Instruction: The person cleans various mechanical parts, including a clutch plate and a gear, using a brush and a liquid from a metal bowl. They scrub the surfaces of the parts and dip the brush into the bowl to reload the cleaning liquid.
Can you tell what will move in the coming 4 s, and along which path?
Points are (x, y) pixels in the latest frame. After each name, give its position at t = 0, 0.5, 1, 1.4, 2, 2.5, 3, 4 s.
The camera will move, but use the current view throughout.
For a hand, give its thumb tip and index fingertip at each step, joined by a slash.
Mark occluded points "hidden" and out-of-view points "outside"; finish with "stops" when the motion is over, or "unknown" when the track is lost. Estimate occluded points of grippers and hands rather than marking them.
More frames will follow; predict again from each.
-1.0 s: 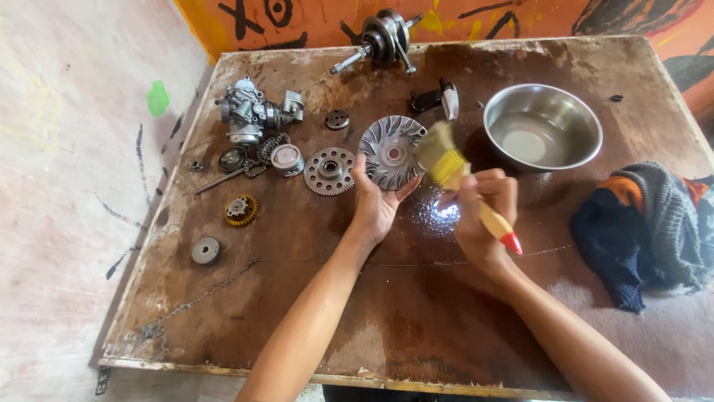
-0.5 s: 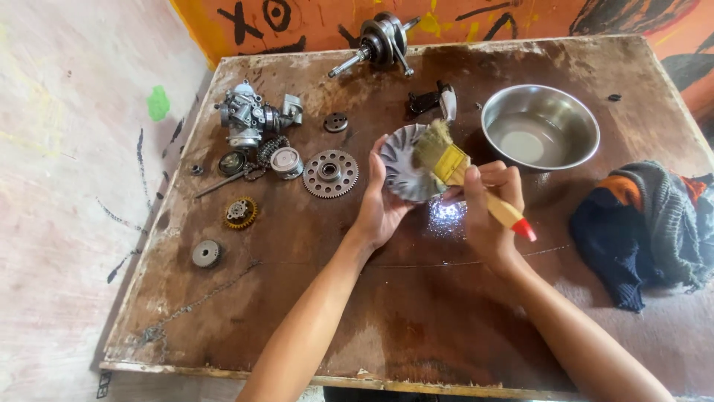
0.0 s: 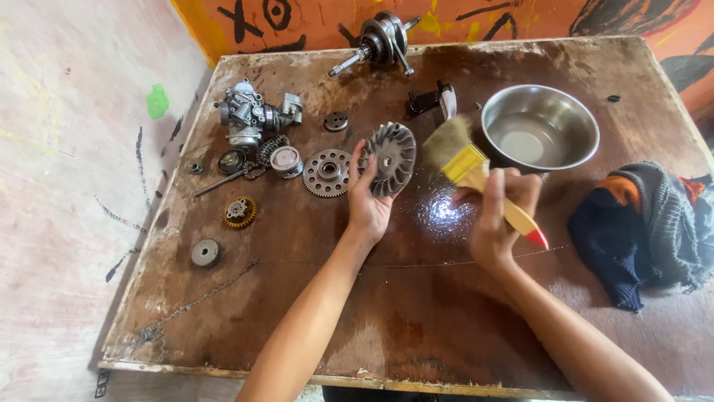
round silver finned pulley plate: (389, 160) (380, 170) (406, 180) (404, 177) (382, 168) (395, 175) (411, 188) (381, 168)
wooden paintbrush with red tip: (483, 181) (448, 201) (464, 180) (451, 202) (466, 184) (467, 182) (467, 184) (464, 194)
left hand: (370, 157)/(364, 138) (368, 159)/(388, 141) (371, 155)/(406, 147) (371, 158)/(399, 147) (342, 157)/(376, 143) (357, 158)/(387, 148) (375, 163)/(408, 158) (338, 157)/(370, 137)
right hand: (499, 177)/(503, 183) (445, 196)/(454, 199) (459, 172)/(466, 181) (451, 183)/(461, 187) (458, 182)/(466, 189) (463, 177)/(469, 184) (462, 180)/(471, 185) (451, 189)/(459, 198)

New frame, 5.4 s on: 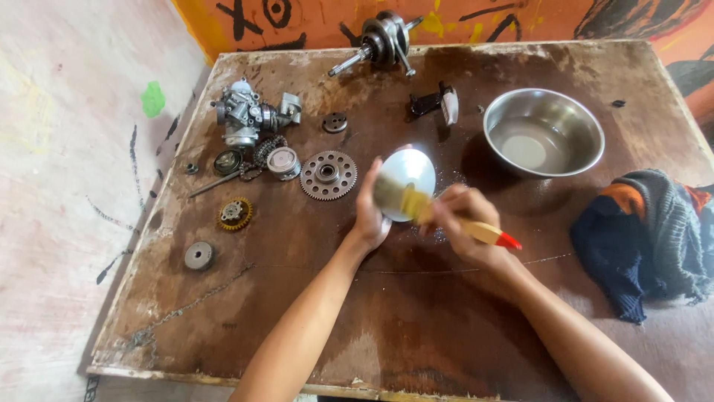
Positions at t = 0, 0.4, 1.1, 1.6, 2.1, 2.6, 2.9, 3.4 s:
round silver finned pulley plate: (406, 184) (389, 178) (388, 174) (397, 181) (402, 184) (378, 173) (379, 172) (398, 181)
wooden paintbrush with red tip: (446, 218) (458, 200) (455, 206) (464, 193) (454, 204) (450, 210) (460, 197) (455, 201)
left hand: (373, 164)/(405, 155) (349, 160)/(383, 143) (344, 161)/(378, 142) (362, 161)/(398, 146) (368, 164)/(400, 153) (334, 162)/(368, 141) (333, 163)/(367, 144) (361, 159)/(396, 141)
right hand: (449, 199)/(460, 200) (452, 196)/(459, 203) (442, 200)/(453, 207) (455, 191)/(463, 199) (442, 202)/(448, 207) (434, 209)/(445, 214) (452, 194)/(461, 199) (444, 201)/(453, 207)

